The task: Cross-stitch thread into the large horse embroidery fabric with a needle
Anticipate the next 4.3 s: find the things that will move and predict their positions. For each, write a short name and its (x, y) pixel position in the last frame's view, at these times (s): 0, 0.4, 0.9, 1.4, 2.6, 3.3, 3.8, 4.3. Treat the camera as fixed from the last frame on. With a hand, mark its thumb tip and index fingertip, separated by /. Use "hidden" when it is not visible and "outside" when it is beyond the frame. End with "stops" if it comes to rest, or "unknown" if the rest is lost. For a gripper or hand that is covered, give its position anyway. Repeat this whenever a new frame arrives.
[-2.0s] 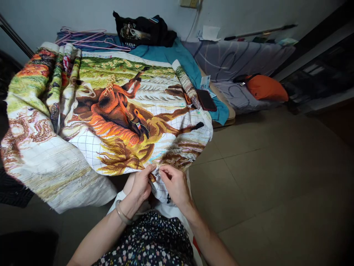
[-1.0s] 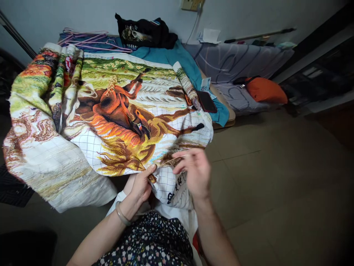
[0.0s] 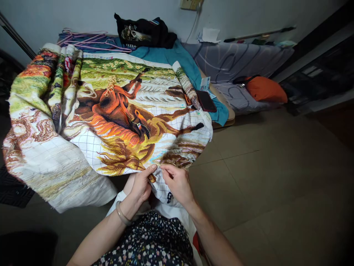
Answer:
needle with yellowish thread: (160, 168) (158, 167) (157, 170) (157, 164) (160, 168) (158, 169) (157, 170) (232, 154)
right hand: (163, 170)/(158, 168) (162, 170)/(158, 170) (160, 170)/(158, 173) (162, 162)/(161, 165) (164, 170)/(158, 168) (159, 171)/(158, 174) (160, 169)/(158, 169) (217, 151)/(211, 154)

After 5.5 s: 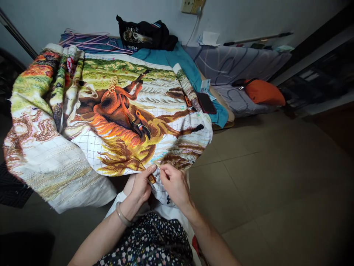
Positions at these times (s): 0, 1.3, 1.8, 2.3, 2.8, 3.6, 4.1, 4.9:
needle with yellowish thread: (159, 168) (157, 169) (190, 154) (164, 168) (160, 169) (158, 170) (157, 170) (156, 165)
right hand: (162, 170)/(158, 172) (158, 169)/(158, 169) (196, 152)/(194, 154) (166, 169)/(165, 172) (163, 171)/(157, 170) (160, 171)/(157, 173) (159, 171)/(156, 172) (159, 165)/(156, 164)

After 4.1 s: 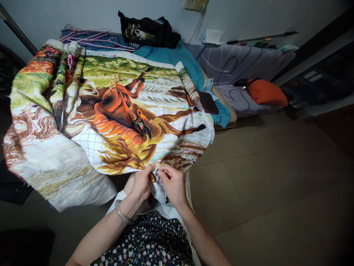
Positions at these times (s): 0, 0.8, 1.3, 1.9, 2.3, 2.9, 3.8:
needle with yellowish thread: (158, 170) (157, 165) (233, 160) (160, 169) (159, 168) (157, 170) (244, 157)
right hand: (160, 171)/(157, 172) (160, 165)/(157, 164) (223, 159)/(222, 162) (163, 170)/(157, 168) (161, 170)/(158, 171) (158, 172)/(156, 173) (247, 153)/(242, 157)

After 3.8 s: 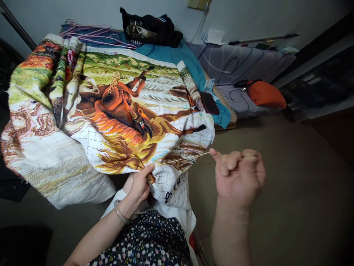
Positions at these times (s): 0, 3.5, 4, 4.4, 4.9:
large horse embroidery fabric: (116, 124) (117, 129) (101, 118) (100, 117) (98, 117)
left hand: (155, 164)/(153, 159) (159, 169)/(159, 165) (148, 144)/(150, 135) (149, 137)/(152, 131) (148, 139)/(151, 134)

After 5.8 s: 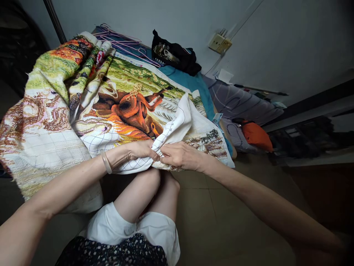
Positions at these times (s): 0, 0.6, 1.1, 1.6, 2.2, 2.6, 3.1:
right hand: (162, 157)/(162, 158) (161, 160)/(163, 161) (160, 160)/(163, 162) (159, 162)/(163, 164) (160, 162)/(163, 163) (161, 159)/(164, 162) (159, 167)/(159, 168)

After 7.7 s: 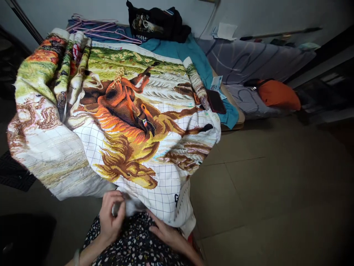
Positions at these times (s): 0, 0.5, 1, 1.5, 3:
needle with yellowish thread: hidden hidden (154, 176) (158, 154) (158, 158)
left hand: (122, 202)/(124, 201) (148, 181)/(146, 175) (155, 169)/(153, 167) (153, 157)/(151, 152) (155, 160)/(153, 152)
right hand: (152, 232)/(145, 220) (168, 204)/(165, 170) (152, 201)/(148, 190) (165, 149)/(164, 151) (162, 156)/(159, 160)

